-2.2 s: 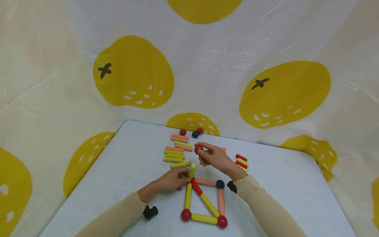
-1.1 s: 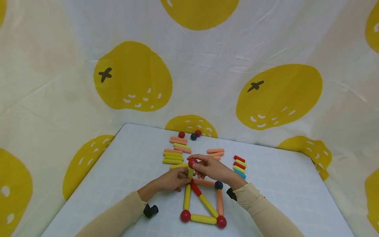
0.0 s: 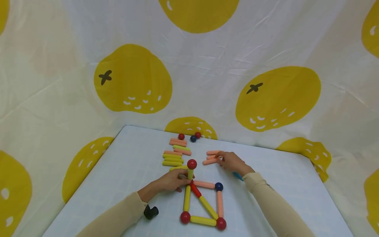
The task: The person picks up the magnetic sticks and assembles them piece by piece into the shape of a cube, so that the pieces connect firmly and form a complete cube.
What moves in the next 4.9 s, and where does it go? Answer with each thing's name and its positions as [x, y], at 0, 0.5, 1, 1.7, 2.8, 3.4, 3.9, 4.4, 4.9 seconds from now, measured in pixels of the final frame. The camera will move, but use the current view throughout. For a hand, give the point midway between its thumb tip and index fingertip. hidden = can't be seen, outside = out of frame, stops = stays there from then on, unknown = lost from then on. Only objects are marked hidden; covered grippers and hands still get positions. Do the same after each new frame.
long pink magnetic stick: [211, 161] [210, 164] [212, 163] [210, 162] [197, 180] [191, 180] [188, 179] [189, 176] [191, 176]
right hand: [215, 161] [214, 166] [214, 167] [211, 168] [195, 190] [188, 192] [185, 192] [187, 184] [189, 173]

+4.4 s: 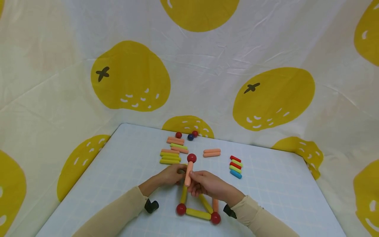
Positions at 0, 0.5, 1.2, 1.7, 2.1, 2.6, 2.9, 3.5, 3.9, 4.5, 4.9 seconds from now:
red magnetic ball: [178, 135] [178, 135] [178, 135] [178, 135] [178, 135] [178, 135] [178, 135] [180, 134] [180, 133] [180, 135] [179, 145]
left hand: [189, 174] [189, 175] [189, 173] [189, 174] [186, 169] [176, 134] [176, 130] [180, 137] [181, 138] [179, 135] [180, 145]
right hand: [186, 182] [187, 171] [191, 162] stops

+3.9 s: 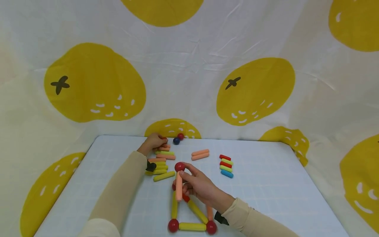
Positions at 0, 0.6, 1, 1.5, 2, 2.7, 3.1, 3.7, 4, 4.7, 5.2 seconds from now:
red magnetic ball: [163, 139] [163, 141] [162, 155] [163, 177] [167, 201] [170, 210] [171, 209] [172, 209] [172, 209] [172, 207] [172, 206]
left hand: [166, 143] [162, 141] [163, 153] [164, 175] [169, 198] [173, 210] [174, 211] [176, 190] [177, 190] [175, 179] [174, 180]
right hand: [178, 170] [177, 169] [177, 169] [177, 168] [177, 166] [176, 167] [177, 167] [176, 167] [176, 168] [201, 157] [205, 157]

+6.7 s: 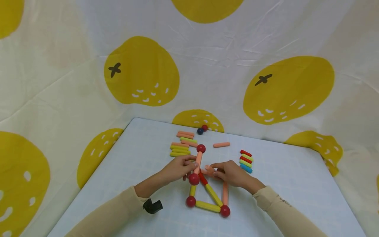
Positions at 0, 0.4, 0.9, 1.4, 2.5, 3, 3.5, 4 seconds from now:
magnetic stick frame: [208, 188] [208, 188] [208, 188] [208, 188] [208, 188] [211, 190] [210, 182] [213, 173]
red magnetic ball: [201, 149] [201, 149] [201, 149] [201, 149] [201, 149] [201, 151] [188, 158] [195, 165]
long pink magnetic stick: [198, 163] [198, 162] [200, 162] [199, 165] [199, 165] [198, 165] [199, 170] [212, 169]
red magnetic ball: [194, 179] [195, 178] [197, 177] [196, 182] [195, 182] [196, 183] [212, 184] [231, 174]
long pink magnetic stick: [210, 170] [204, 181] [201, 187] [194, 193] [193, 194] [195, 194] [211, 196] [229, 183]
left hand: [198, 163] [199, 163] [199, 163] [199, 165] [195, 165] [199, 173] [189, 179] [197, 186]
right hand: [210, 173] [204, 188] [200, 194] [193, 203] [201, 207] [219, 212] [228, 187] [227, 166]

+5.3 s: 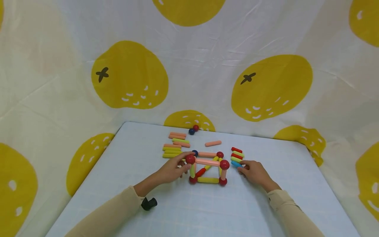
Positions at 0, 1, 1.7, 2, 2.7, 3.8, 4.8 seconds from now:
short blue magnetic stick: [236, 165] [212, 167] [202, 172] stops
long pink magnetic stick: [213, 143] [213, 143] [213, 143] [213, 143] [213, 143] [212, 143] [216, 132]
left hand: [193, 161] [198, 161] [200, 164] stops
right hand: [239, 168] [214, 174] [202, 180] [205, 181] [231, 144] [216, 144] [218, 136]

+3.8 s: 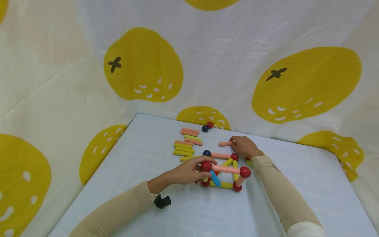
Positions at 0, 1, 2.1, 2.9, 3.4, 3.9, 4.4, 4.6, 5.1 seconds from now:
red magnetic ball: [207, 167] [207, 165] [209, 158] stops
long pink magnetic stick: [226, 169] [226, 167] [226, 159] stops
red magnetic ball: [245, 172] [245, 170] [244, 161] stops
long pink magnetic stick: [240, 181] [241, 180] [242, 170] [241, 172] [242, 171] [242, 170] [241, 171] stops
short blue magnetic stick: [215, 178] [217, 177] [218, 168] stops
long pink magnetic stick: [226, 144] [232, 133] [235, 175] [231, 183] [230, 179] stops
left hand: [214, 172] [215, 170] [215, 162] [215, 161] [216, 162] [216, 164] [213, 168] [209, 174] [207, 178]
right hand: [230, 145] [234, 137] [236, 181] [231, 190] [229, 186] [230, 184] [235, 190] [242, 192] [238, 188]

